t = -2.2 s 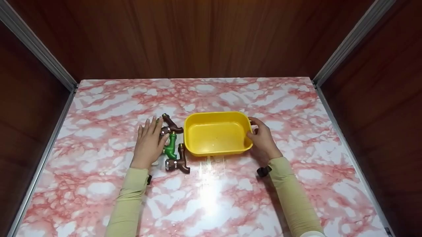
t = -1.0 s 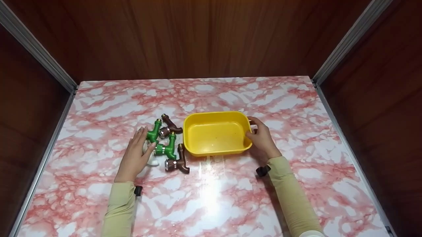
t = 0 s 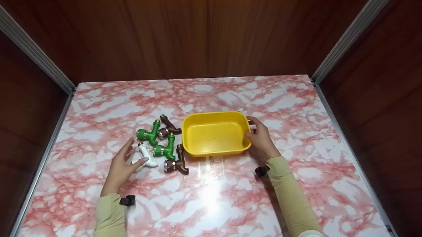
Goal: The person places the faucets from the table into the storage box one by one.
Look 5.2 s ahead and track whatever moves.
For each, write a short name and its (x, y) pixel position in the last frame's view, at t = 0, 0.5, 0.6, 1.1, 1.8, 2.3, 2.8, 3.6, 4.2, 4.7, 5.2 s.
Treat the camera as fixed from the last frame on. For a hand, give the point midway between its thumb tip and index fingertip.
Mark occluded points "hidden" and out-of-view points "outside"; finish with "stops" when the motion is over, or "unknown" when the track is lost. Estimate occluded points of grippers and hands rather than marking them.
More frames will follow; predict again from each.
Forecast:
white faucet: (146, 157) (146, 157) (146, 157) (146, 157) (146, 157) (146, 159) (146, 159) (146, 159) (146, 160) (144, 162) (155, 154)
left hand: (144, 146) (142, 153) (143, 154) (144, 157) (144, 160) (145, 159) (145, 159) (144, 160) (143, 160) (141, 162) (149, 154)

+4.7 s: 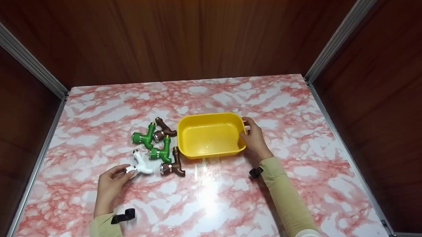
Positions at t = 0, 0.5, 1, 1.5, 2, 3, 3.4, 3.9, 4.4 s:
white faucet: (140, 166) (150, 157) (168, 149) (190, 141) (206, 136) (221, 133) (223, 134) (225, 136) (226, 137)
left hand: (137, 166) (145, 158) (163, 149) (185, 139) (200, 134) (216, 129) (219, 130) (222, 131) (223, 133)

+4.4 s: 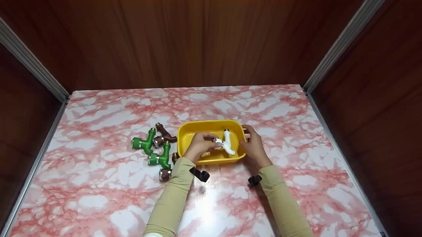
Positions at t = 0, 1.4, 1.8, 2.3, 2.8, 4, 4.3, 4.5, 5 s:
left hand: (224, 140) (225, 142) (224, 143) (223, 143) (219, 142) (212, 142) (208, 142) (206, 141) (198, 142)

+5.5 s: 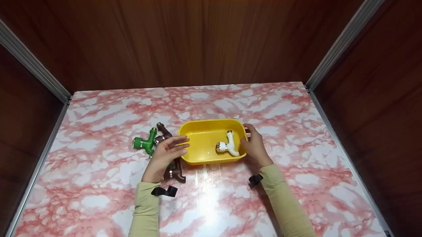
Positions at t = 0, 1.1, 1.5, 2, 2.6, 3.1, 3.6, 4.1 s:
left hand: (190, 142) (169, 153) (168, 158) (169, 161) (169, 164) (170, 168) stops

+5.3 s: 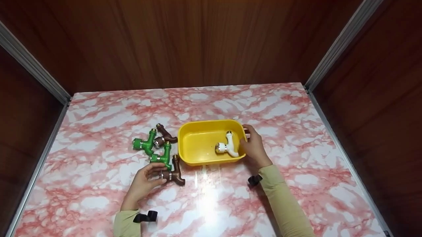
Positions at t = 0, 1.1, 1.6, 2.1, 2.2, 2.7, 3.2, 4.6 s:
brown faucet: (175, 175) (175, 175) (175, 175) (175, 175) (175, 176) (175, 177) (174, 176) (184, 159)
left hand: (169, 170) (168, 171) (168, 170) (168, 171) (168, 171) (168, 172) (167, 173) (175, 157)

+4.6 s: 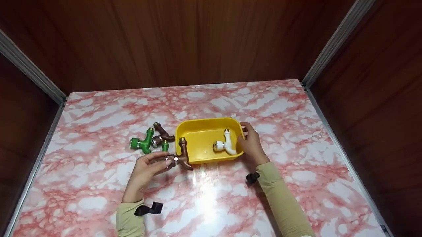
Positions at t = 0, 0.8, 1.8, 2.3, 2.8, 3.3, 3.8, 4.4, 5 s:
brown faucet: (181, 158) (189, 151) (196, 146) (198, 146) (200, 145) (203, 145) (204, 147) stops
left hand: (172, 156) (180, 149) (187, 142) (190, 141) (192, 140) (197, 140) (200, 142) (202, 142) (204, 142)

